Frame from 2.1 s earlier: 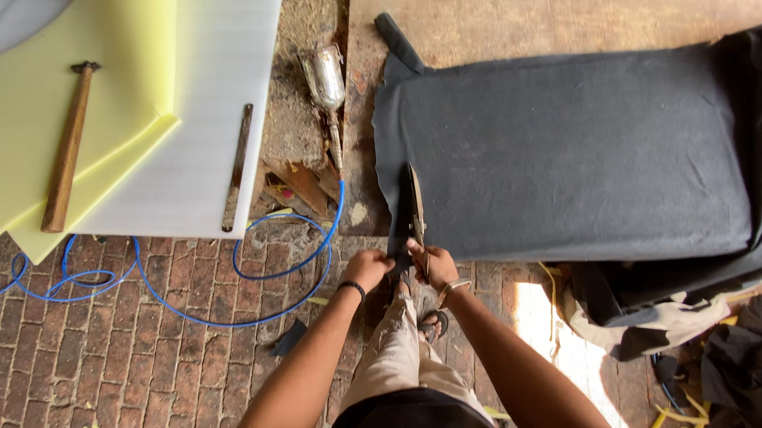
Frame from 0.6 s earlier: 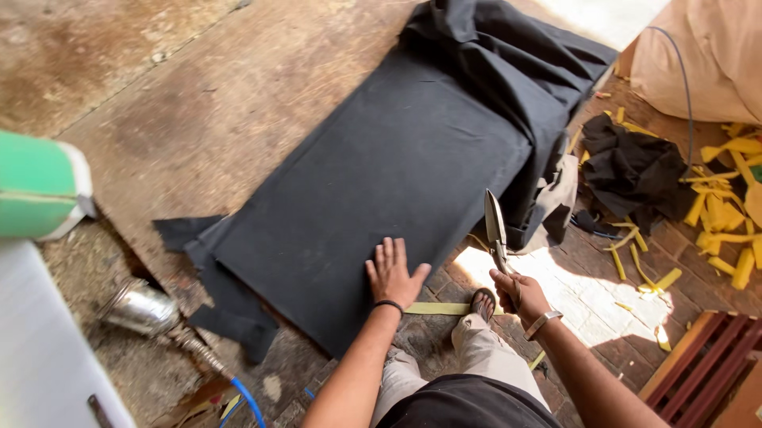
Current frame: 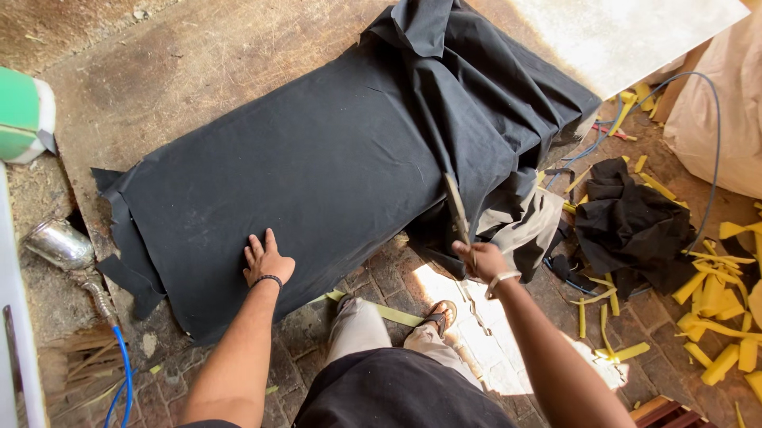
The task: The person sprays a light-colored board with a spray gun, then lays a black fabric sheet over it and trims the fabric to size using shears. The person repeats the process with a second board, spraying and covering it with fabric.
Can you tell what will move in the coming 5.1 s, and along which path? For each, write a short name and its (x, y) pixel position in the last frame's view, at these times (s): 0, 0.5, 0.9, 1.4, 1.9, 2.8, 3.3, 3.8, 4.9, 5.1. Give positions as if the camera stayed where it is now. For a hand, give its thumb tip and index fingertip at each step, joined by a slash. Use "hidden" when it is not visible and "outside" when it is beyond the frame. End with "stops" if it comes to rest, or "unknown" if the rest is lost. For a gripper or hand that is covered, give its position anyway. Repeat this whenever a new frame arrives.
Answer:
large metal shears: (461, 222) (490, 222) (489, 220) (484, 235) (486, 226) (421, 135) (400, 106) (468, 102) (486, 124) (469, 107)
large black fabric sheet: (494, 101) (494, 101) (494, 101) (494, 101) (494, 101) (516, 88) (491, 58) (518, 63) (524, 66) (528, 69)
left hand: (282, 261)/(266, 227) (418, 200)/(419, 184) (448, 188)/(455, 172) (445, 195)/(449, 176) (432, 190)/(451, 178) (459, 139)/(466, 149) (394, 99)/(400, 93) (400, 148)/(400, 132) (497, 174)/(504, 193) (495, 187)/(490, 198)
right hand: (457, 244)/(464, 262) (489, 245)/(499, 267) (505, 243)/(518, 267) (489, 255)/(500, 276) (491, 246)/(508, 268) (438, 176)/(454, 184) (409, 132)/(420, 133) (467, 121)/(485, 134) (522, 128)/(525, 136) (503, 115)/(512, 120)

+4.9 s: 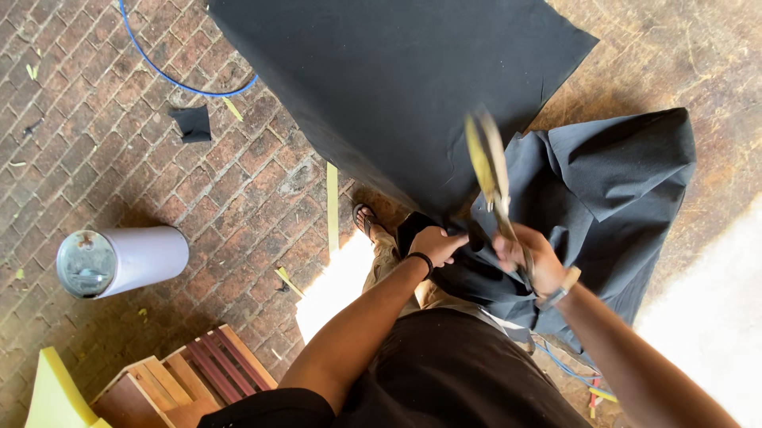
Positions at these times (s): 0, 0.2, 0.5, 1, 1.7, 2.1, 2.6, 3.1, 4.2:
large metal shears: (497, 200) (510, 172) (517, 261) (486, 248) (407, 174) (351, 130) (351, 132) (339, 125) (262, 95)
large black fabric sheet: (589, 220) (588, 227) (584, 216) (590, 213) (617, 196) (625, 159) (576, 121) (570, 101) (275, 135)
left hand: (464, 237)/(450, 251) (452, 240)/(442, 239) (447, 240)/(443, 232) (456, 248)/(451, 238) (467, 257)/(462, 247) (438, 237)/(439, 229) (328, 119)/(330, 119) (315, 115)/(310, 117) (290, 125)/(287, 130)
right hand: (499, 241)/(499, 248) (508, 214)/(513, 229) (533, 294)/(546, 301) (496, 278)/(509, 287) (417, 194)/(437, 203) (355, 148)/(375, 156) (361, 152)/(377, 161) (348, 147)/(363, 158) (266, 110)/(288, 116)

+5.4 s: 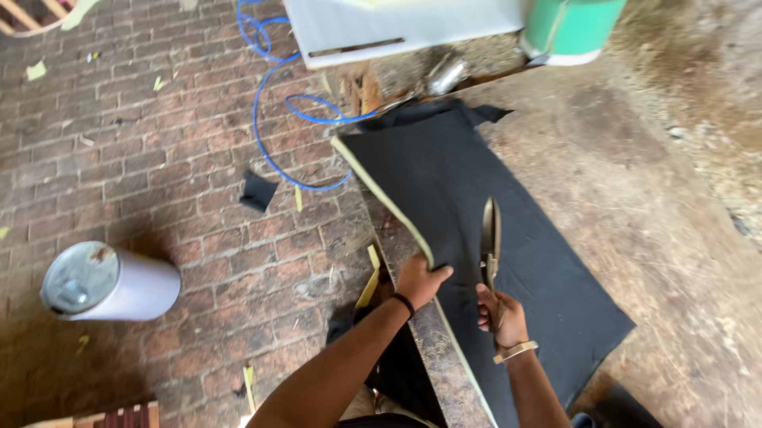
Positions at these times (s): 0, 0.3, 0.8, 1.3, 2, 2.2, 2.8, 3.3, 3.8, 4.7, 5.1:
large metal shears: (491, 262) (549, 251) (544, 361) (482, 423) (498, 416) (474, 421) outside (429, 399) (402, 328) (393, 287) (361, 237)
black fabric-covered foam board: (488, 244) (506, 213) (359, 168) (420, 176) (470, 239) stops
narrow black fabric strip: hidden hidden hidden hidden hidden hidden (411, 388) (402, 377) (388, 359) (355, 247) (349, 246)
left hand: (448, 268)/(440, 265) (471, 197)/(473, 191) (462, 220)/(466, 191) (454, 317)/(497, 290) (392, 424)/(389, 412) (388, 402)/(378, 366) (408, 374)/(402, 369) (411, 407)/(400, 392) outside/(392, 420) (381, 277)/(374, 280) (378, 299)/(373, 298)
right hand: (480, 284)/(480, 302) (528, 277)/(523, 296) (506, 376)/(494, 394) outside outside outside outside outside (401, 350)/(413, 368) (397, 313)/(409, 327) (363, 255)/(376, 269)

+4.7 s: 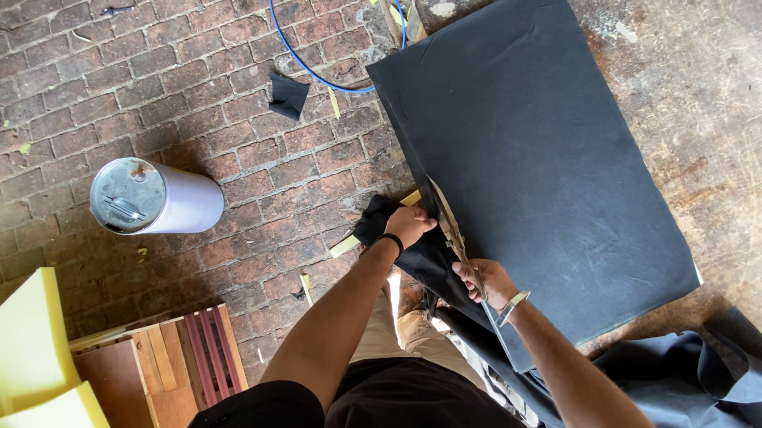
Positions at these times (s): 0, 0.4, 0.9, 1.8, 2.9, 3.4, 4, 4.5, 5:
large metal shears: (454, 237) (427, 178) (397, 140) (507, 223) (481, 123) (397, 6) outside outside outside
black fabric-covered foam board: (536, 178) (536, 178) (536, 178) (498, 197) outside outside outside outside outside
narrow black fabric strip: (423, 190) (414, 187) (326, 178) (243, 109) hidden hidden hidden hidden hidden
left hand: (435, 222)/(426, 223) (429, 245)/(422, 241) (314, 189)/(302, 185) (402, 169)/(407, 178) outside outside outside outside outside
right hand: (456, 265)/(465, 281) (428, 199)/(440, 216) (392, 159)/(405, 177) (481, 230)/(470, 250) (447, 129)/(444, 146) (371, 10)/(367, 32) outside outside outside

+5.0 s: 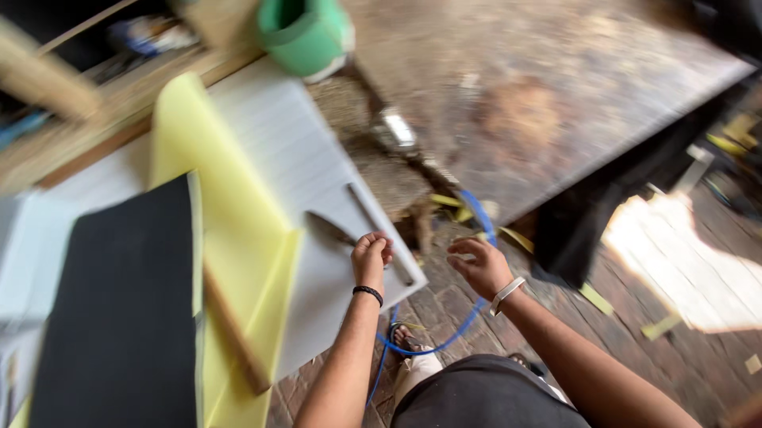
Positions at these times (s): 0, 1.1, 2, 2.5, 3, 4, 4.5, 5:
left hand: (383, 241)/(385, 235) outside outside outside outside outside outside (535, 22)/(504, 18)
right hand: (452, 260)/(451, 251) outside outside outside outside outside outside outside

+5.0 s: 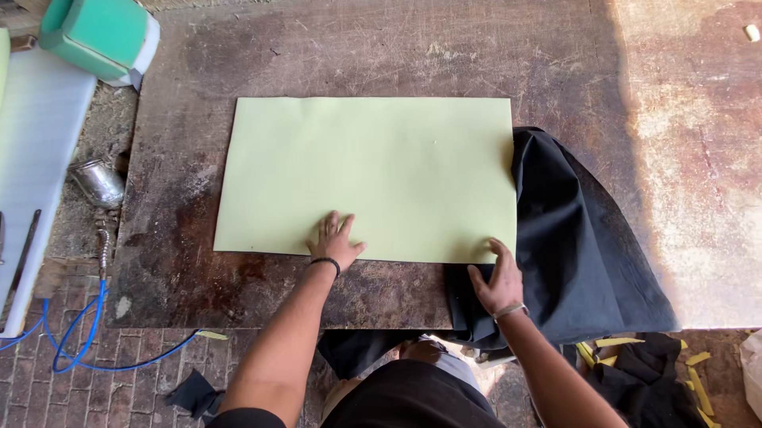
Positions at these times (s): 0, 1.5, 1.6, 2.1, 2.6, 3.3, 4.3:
pale yellow foam board with gray back: (371, 178) (313, 221) stops
metal spray gun: (101, 196) (101, 196) (101, 196) (103, 208) (97, 200) (209, 143) (220, 145)
blue air hose: (89, 339) (89, 339) (89, 339) (89, 339) (63, 319) (140, 308) (142, 311)
left hand: (366, 244)/(352, 212) (293, 291)/(287, 271) (264, 284)/(259, 272) (138, 253)/(132, 259) (134, 249)/(133, 258) (166, 328)/(175, 324) (163, 324)/(167, 316)
right hand: (470, 268)/(496, 239) (361, 259)/(361, 239) (339, 260)/(340, 241) (203, 273)/(210, 259) (166, 266)/(178, 252) (203, 191)/(210, 176) (213, 181)/(223, 175)

